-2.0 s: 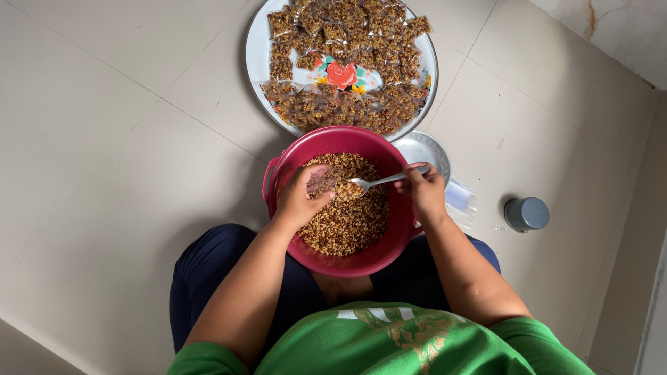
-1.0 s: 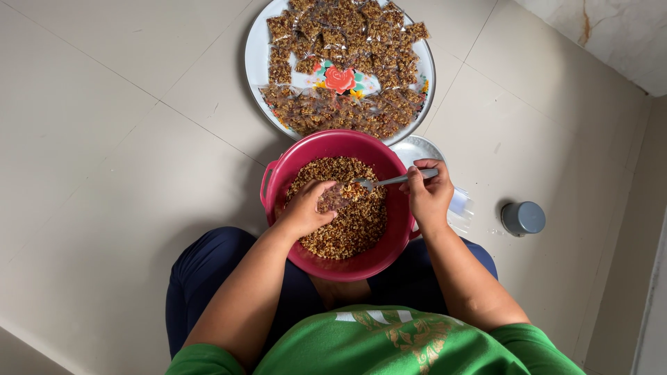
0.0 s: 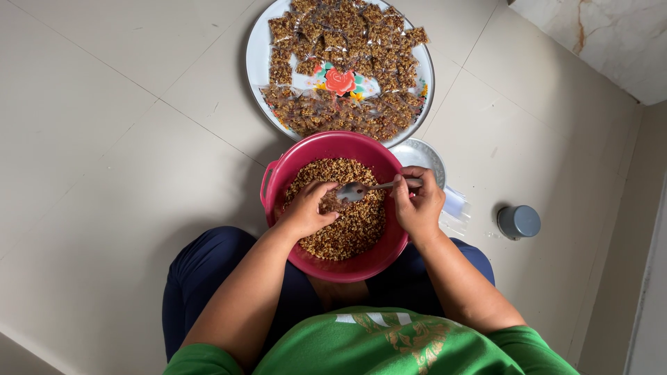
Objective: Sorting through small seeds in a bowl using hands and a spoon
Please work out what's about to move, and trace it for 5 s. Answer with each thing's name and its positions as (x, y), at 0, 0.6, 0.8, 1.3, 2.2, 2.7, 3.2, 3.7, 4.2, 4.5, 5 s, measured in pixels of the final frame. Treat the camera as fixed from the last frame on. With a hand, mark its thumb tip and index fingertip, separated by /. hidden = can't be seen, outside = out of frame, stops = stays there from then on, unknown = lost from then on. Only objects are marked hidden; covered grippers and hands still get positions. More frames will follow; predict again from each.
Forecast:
metal spoon: (379, 186) (401, 158) (381, 170) (354, 197) (420, 162) (417, 168) (412, 169) (393, 178) (394, 180) (372, 196) (358, 209)
small clear plastic bag: (335, 200) (333, 183) (330, 182) (328, 185) (346, 200) (348, 202) (348, 203) (347, 205) (338, 190) stops
left hand: (333, 215)/(334, 184) (332, 204)/(333, 187) (331, 199)/(328, 181) (334, 202)/(332, 180) (347, 222)/(345, 185) (346, 223)/(346, 189) (346, 224)/(346, 191) (349, 224)/(347, 191) (339, 204)/(339, 186) (337, 202)/(338, 185) (331, 202)/(338, 182)
right hand: (399, 176)/(402, 173) (438, 158)/(441, 158) (407, 171)/(405, 173) (366, 190)/(364, 192) (451, 148)/(454, 149) (442, 148)/(446, 147) (436, 150)/(439, 147) (412, 163)/(416, 157) (422, 174)/(420, 177) (386, 189)/(384, 190) (371, 201)/(370, 202)

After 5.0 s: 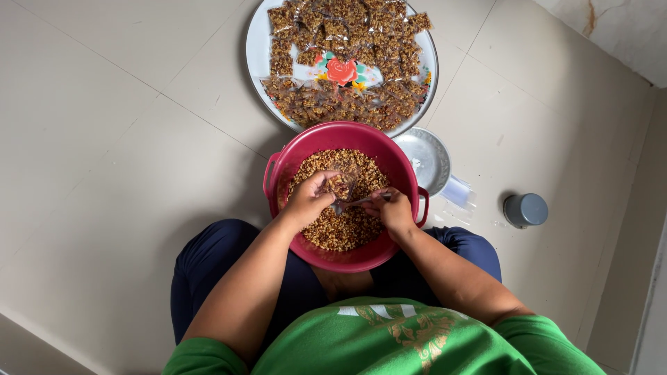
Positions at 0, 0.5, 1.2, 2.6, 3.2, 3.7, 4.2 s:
metal spoon: (361, 201) (363, 199) (425, 147) (400, 158) (408, 163) (383, 213) (367, 215)
small clear plastic bag: (338, 181) (331, 175) (346, 185) (346, 189) (342, 186) (340, 187) (349, 194)
left hand: (333, 194)/(340, 174) (330, 186)/(332, 166) (345, 199)/(347, 182) (350, 202)/(352, 185) (347, 195)/(348, 178) (341, 187)/(342, 184) (351, 198)/(351, 195)
right hand: (374, 192)/(373, 194) (379, 187)/(378, 191) (458, 132)/(459, 132) (419, 146)/(425, 142) (432, 163)/(431, 163) (390, 222)/(386, 218) (356, 195)/(358, 189)

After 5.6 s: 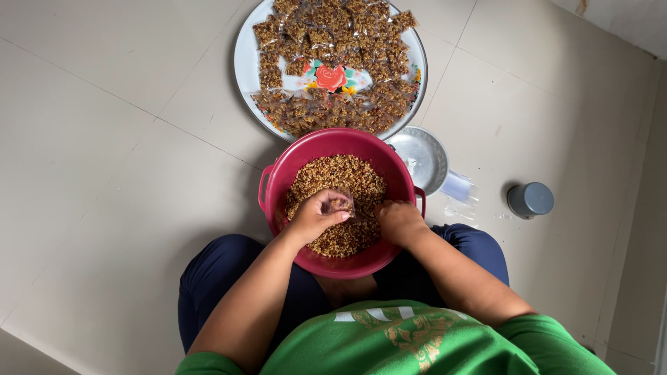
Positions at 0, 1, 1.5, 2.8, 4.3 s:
metal spoon: (375, 216) (391, 211) stops
small clear plastic bag: (339, 205) (345, 207) (341, 208) (349, 203) (350, 98)
left hand: (346, 216)/(343, 202) (342, 203)/(342, 199) (339, 194)/(340, 195) (351, 206)/(348, 203) (349, 210)/(354, 200)
right hand: (384, 220)/(387, 220) (350, 206)/(351, 196) (342, 214)/(345, 204) (355, 185)/(355, 185) (450, 127)/(450, 120)

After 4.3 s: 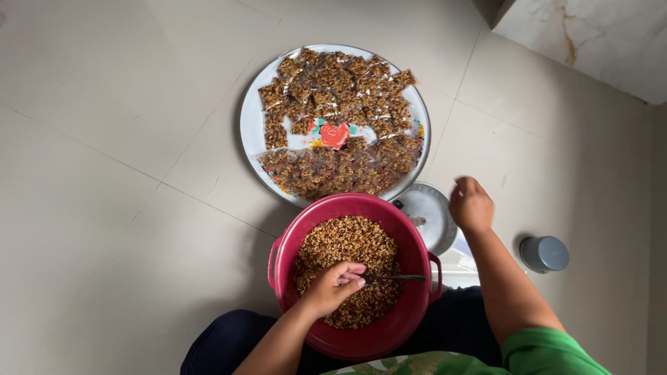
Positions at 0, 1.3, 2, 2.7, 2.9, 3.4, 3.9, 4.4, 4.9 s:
small clear plastic bag: hidden (434, 235) (369, 307) (360, 276) (365, 282) (361, 297) (365, 296) stops
left hand: (362, 283)/(366, 269) (355, 276)/(355, 264) (358, 285)/(358, 273) (344, 271)/(344, 259) (351, 286)/(347, 264) (371, 313)/(371, 284) (375, 322)/(366, 281) (376, 321)/(374, 280) (375, 316)/(373, 286)
right hand: (459, 187)/(457, 180) (440, 229)/(438, 226) (361, 307)/(364, 304) (369, 286)/(370, 287) (372, 283)/(377, 288) (357, 299)/(365, 303) (373, 286)/(375, 282) (365, 292)/(371, 286) (369, 293)/(373, 288)

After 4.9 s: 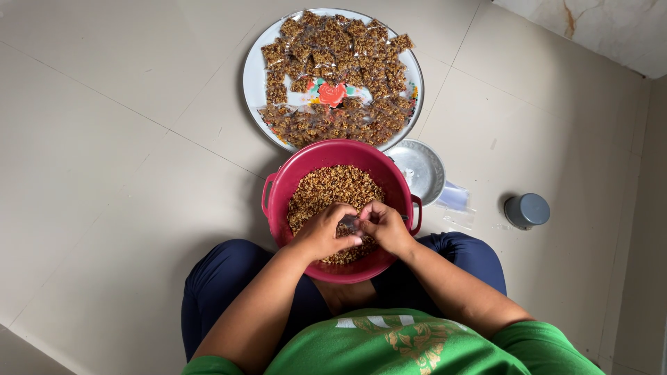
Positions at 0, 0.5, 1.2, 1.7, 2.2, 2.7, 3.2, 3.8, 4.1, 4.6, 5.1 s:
metal spoon: (402, 218) (402, 218) (402, 218) (402, 218) (402, 218) (402, 218) (373, 215) (364, 220) (359, 233) (389, 208) (386, 213)
small clear plastic bag: (351, 225) (348, 228) (347, 236) (347, 236) (341, 226) (342, 223) (341, 216) (333, 208) (332, 206) (334, 207) (334, 211)
left hand: (357, 238)/(356, 214) (355, 246)/(350, 191) (351, 242)/(357, 237) (354, 253)/(363, 229) (352, 244)/(353, 214) (350, 234)/(352, 207) (347, 229)/(348, 202) (342, 219)/(341, 193) (340, 218)/(338, 191) (334, 219)/(333, 191) (334, 224)/(336, 194)
right hand: (354, 225)/(358, 221) (352, 226)/(344, 220) (351, 232)/(350, 228) (343, 242)/(347, 246) (350, 232)/(346, 233) (350, 226)/(351, 224) (376, 217)/(380, 206) (384, 227)/(379, 217) (368, 234)/(369, 231) (412, 211)/(413, 204) (408, 214)/(408, 209)

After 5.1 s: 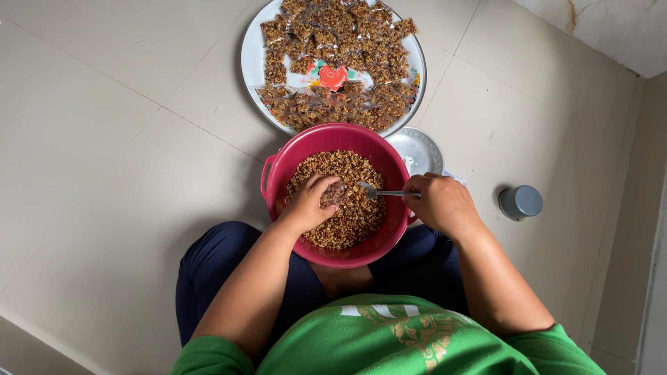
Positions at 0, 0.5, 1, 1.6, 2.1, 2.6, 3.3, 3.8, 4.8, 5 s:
metal spoon: (394, 193) (390, 189) (380, 185) (391, 159) (366, 189) (353, 201) (406, 152) (399, 151) (402, 148) (385, 168)
left hand: (332, 208)/(335, 178) (334, 208)/(338, 180) (336, 208)/(340, 179) (344, 215)/(350, 202) (335, 200)/(336, 184) (337, 199)/(337, 181) (347, 219)/(346, 199) (347, 221)/(348, 203) (346, 213)/(346, 198) (340, 200)/(338, 188)
right hand: (408, 199)/(408, 194) (405, 196)/(401, 186) (401, 188)/(398, 182) (427, 149)/(422, 152) (383, 174)/(380, 176) (370, 187)/(368, 191) (440, 132)/(442, 124) (426, 129)/(428, 118) (446, 136)/(446, 126) (414, 155)/(412, 155)

